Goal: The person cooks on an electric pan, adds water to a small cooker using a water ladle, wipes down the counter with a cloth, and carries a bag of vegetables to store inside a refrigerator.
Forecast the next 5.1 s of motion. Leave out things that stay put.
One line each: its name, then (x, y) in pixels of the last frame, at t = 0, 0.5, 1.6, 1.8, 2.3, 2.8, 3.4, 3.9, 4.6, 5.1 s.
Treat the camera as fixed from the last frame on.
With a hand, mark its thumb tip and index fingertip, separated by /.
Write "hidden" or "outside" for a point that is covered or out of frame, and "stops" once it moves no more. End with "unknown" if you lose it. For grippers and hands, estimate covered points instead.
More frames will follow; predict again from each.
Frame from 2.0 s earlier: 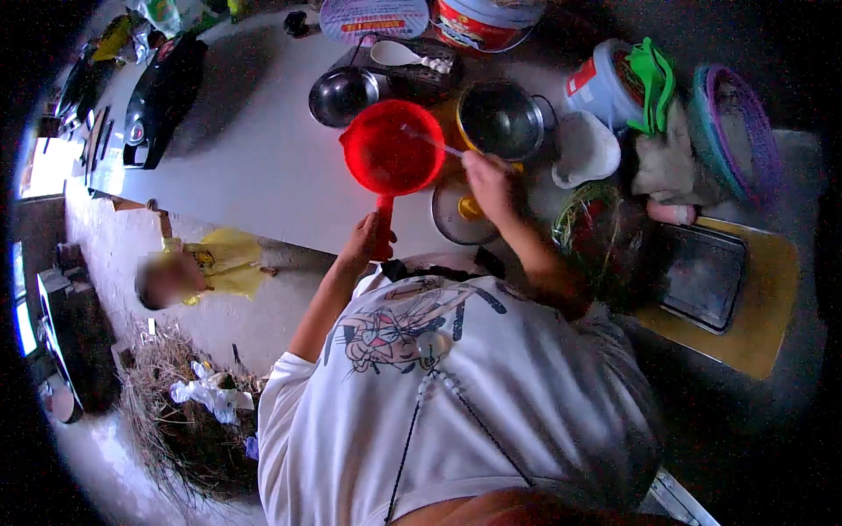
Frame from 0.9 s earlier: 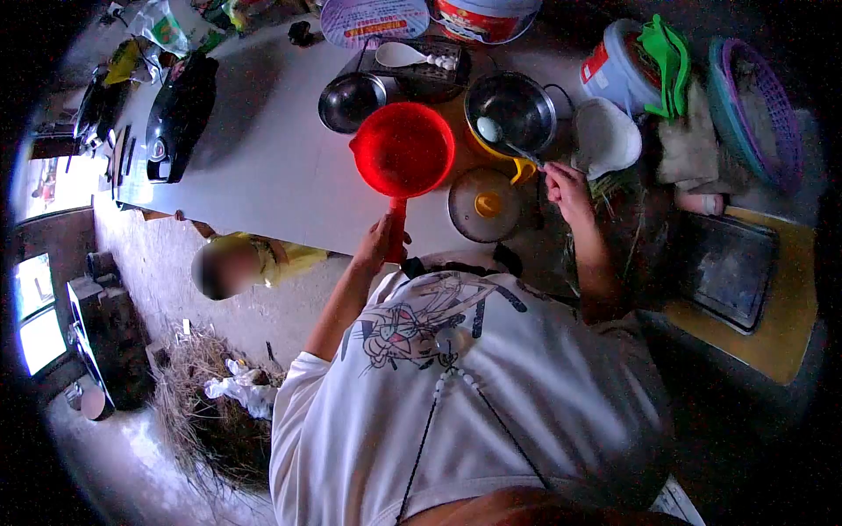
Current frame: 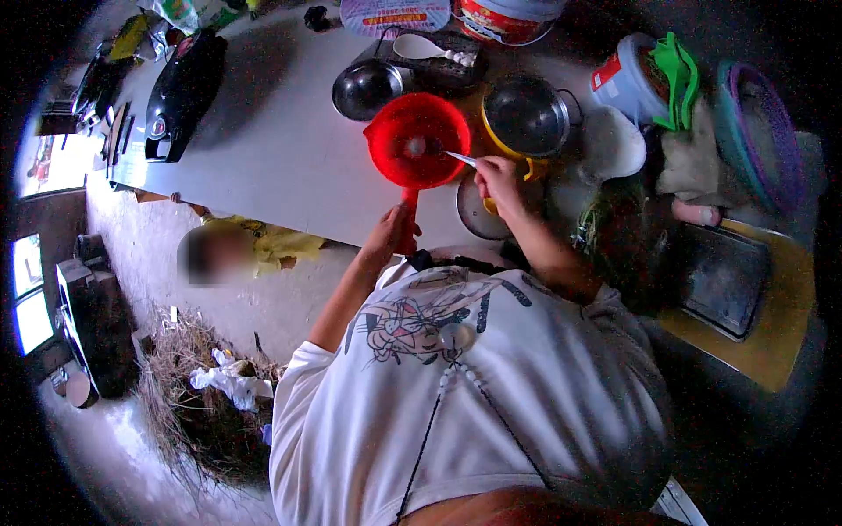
red plastic water ladle: (418, 142) (418, 143) (385, 163) (371, 160) (367, 156) stops
metal spoon: (450, 154) (532, 133) (544, 150) (543, 141) (543, 141) hidden hidden hidden hidden hidden
white egg: (416, 146) (418, 139) (381, 162) (391, 157) hidden hidden hidden hidden hidden hidden
glass lid with yellow knob: (488, 205) (488, 205) (488, 205) (488, 205) (489, 200) (534, 120) (526, 111) stops
left hand: (402, 198)/(414, 211) (402, 200)/(415, 210) (378, 227)/(382, 234) (363, 224)/(369, 231) (362, 218)/(371, 221) (364, 220)/(372, 222) (367, 219)/(374, 220) (368, 220)/(375, 222) (446, 184)/(440, 171) (540, 173)/(520, 157)
right hand: (477, 156)/(475, 161) (553, 169)/(555, 156) (571, 169)/(565, 160) (551, 163)/(550, 154) (493, 199)/(500, 190) (547, 122)/(550, 111) (532, 104)/(539, 96) (532, 107)/(540, 100) (602, 175)/(603, 175) (630, 158)/(635, 156)

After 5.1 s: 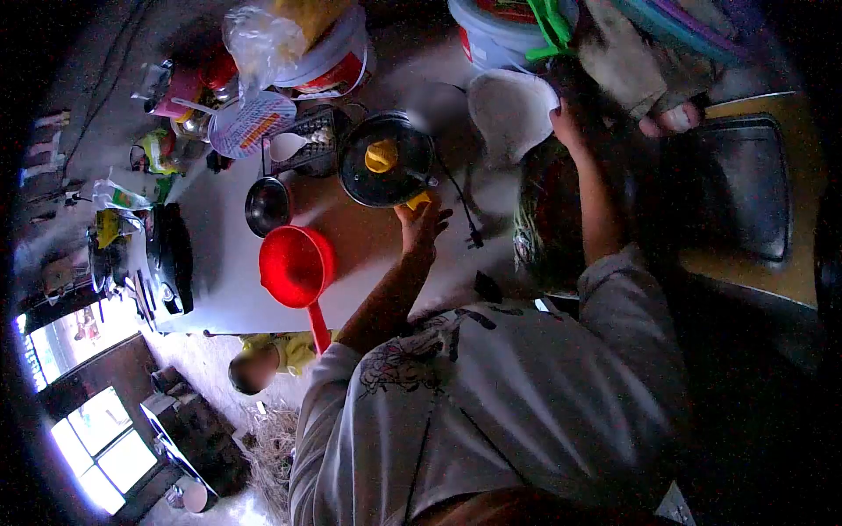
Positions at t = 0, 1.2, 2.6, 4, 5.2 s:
glass lid with yellow knob: (384, 158) (419, 88) hidden hidden hidden
small yellow electric cooker: (388, 168) (421, 99) (413, 32) stops
white heart-shaped bowl: (512, 114) (554, 126) (579, 108) hidden (585, 105)
left hand: (435, 202)/(417, 192) (440, 143)/(422, 127) (412, 67)/(399, 68) unknown
right hand: (549, 108)/(559, 98) (599, 140)/(613, 124) (611, 144)/(622, 131) unknown

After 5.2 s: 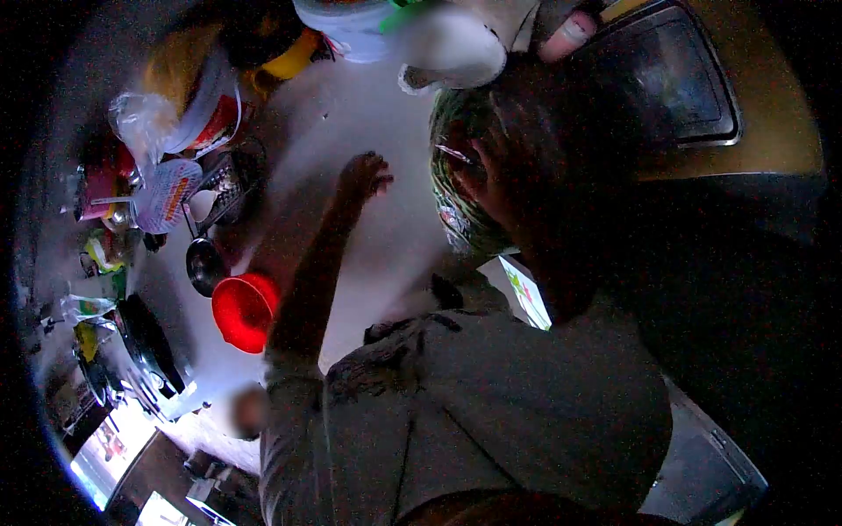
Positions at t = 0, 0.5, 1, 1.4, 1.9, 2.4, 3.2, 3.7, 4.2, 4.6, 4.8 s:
red plastic water ladle: (245, 312) (245, 312) (245, 312) (245, 312) (245, 312) (245, 312) (247, 312) (238, 338) (184, 329) (159, 289) (160, 277)
white heart-shaped bowl: (450, 53) (467, 55) (464, 61) (486, 86) (509, 87) stops
plastic bag of green beans: (476, 171) (484, 174) (521, 187) (557, 188) (571, 196) (576, 187) (382, 246) (369, 256) (348, 286) (325, 310) (316, 325)
green onion stalk: hidden (509, 136) (583, 153) (633, 125) (658, 150) (621, 123) (337, 194) (318, 215) (294, 256) (285, 311) (285, 335)
left hand: (379, 163)/(379, 153) (422, 78)/(409, 63) (438, 100)/(429, 90) (489, 122)/(471, 111) (506, 112)/(488, 109) (497, 129)/(482, 121) (286, 351)/(294, 348) (277, 378)/(279, 375) (213, 361)/(216, 361) (176, 316)/(179, 316) (172, 303)/(176, 304)
right hand: (463, 164)/(475, 141) (517, 170)/(531, 156) (570, 181)/(580, 170) (593, 172)/(601, 164) (601, 176)/(608, 169) (605, 173)/(612, 163) (367, 202)/(371, 188) (347, 222)/(352, 209) (327, 264)/(331, 250) (315, 312)/(312, 301) (310, 331)/(302, 318)

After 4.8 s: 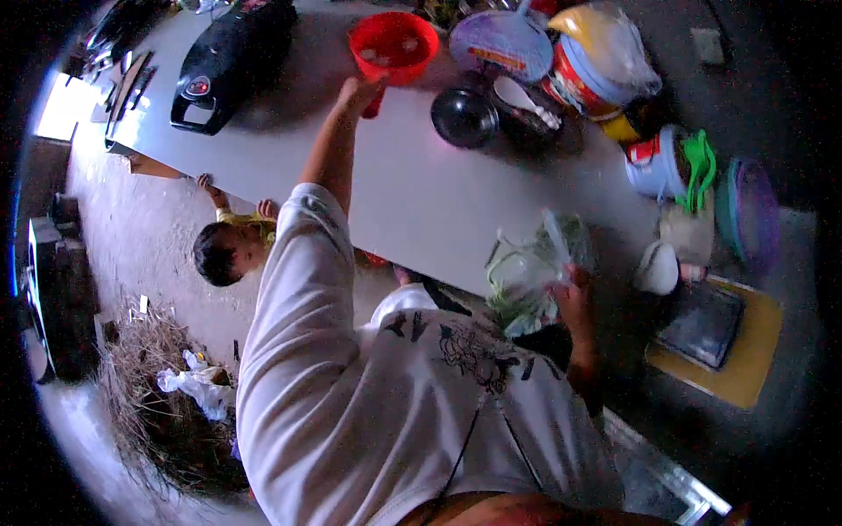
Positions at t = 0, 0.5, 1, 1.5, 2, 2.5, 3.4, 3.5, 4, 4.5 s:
plastic bag of green beans: (533, 274) (467, 356) (262, 450) (142, 420) (92, 337) (60, 256) (50, 182) (50, 179) (49, 151) (57, 125)
green onion stalk: (526, 256) (463, 342) (254, 394) (150, 420) (83, 225) (94, 88) (129, 76) stops
left hand: (384, 78)/(375, 83) (439, 382)/(433, 328) (271, 452)/(225, 427) (152, 415)/(143, 409) (84, 359)/(86, 356) (53, 266)/(56, 265) (41, 193)/(44, 193) (42, 189)/(45, 188) unknown
right hand: (559, 277)/(563, 264) (514, 363)/(516, 354) (272, 436)/(268, 426) (143, 425)/(138, 412) (70, 236)/(75, 232) (84, 102)/(86, 94) (73, 119)/(74, 117) (64, 126)/(65, 124) unknown

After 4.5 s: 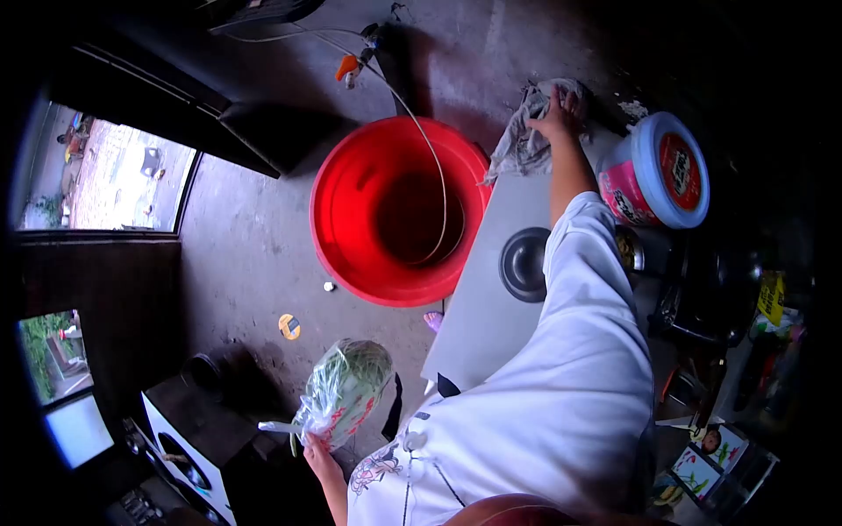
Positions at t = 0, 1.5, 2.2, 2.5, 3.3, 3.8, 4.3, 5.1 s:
plastic bag of green beans: (342, 391) (545, 500) (664, 515) (678, 505) (726, 461) (745, 444) (746, 429) (748, 426)
gray wiping cloth: (533, 129) outside outside (653, 515) (703, 490) (753, 428) (764, 383) (759, 402)
left hand: (310, 433)/(322, 429) (552, 497)/(552, 492) outside (672, 514)/(671, 511) (729, 459)/(727, 457) (748, 443)/(747, 440) (750, 433)/(748, 432) (753, 427)/(751, 425)
right hand: (532, 118)/(559, 88) outside outside (656, 521)/(658, 517) (710, 492)/(710, 489) (755, 430)/(756, 429) (762, 390)/(766, 384) (761, 406)/(766, 400)

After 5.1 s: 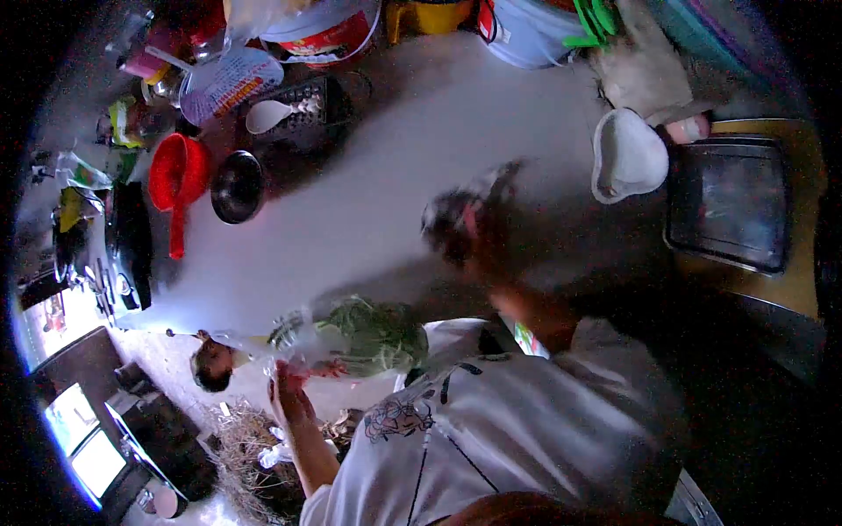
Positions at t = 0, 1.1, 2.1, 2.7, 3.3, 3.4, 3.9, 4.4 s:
plastic bag of green beans: (358, 339) (314, 371) (345, 345) (348, 357) (341, 388) (331, 386) (311, 427) (305, 410)
gray wiping cloth: (463, 218) (520, 295) (551, 175) (506, 300) (640, 273) (544, 283) (447, 258) hidden
left hand: (274, 347)/(277, 339) (259, 434)/(261, 425) (257, 391)/(259, 383) (258, 395)/(261, 387) (289, 442)/(292, 434) (288, 436)/(291, 429) (294, 457)/(296, 448) (302, 466)/(298, 454)
right hand: (451, 231)/(456, 195) (477, 284)/(473, 260) (534, 192)/(552, 168) (518, 298)/(528, 275) (604, 224)/(617, 204) (526, 240)/(527, 216) (453, 285)/(430, 273) (419, 77)/(418, 60)

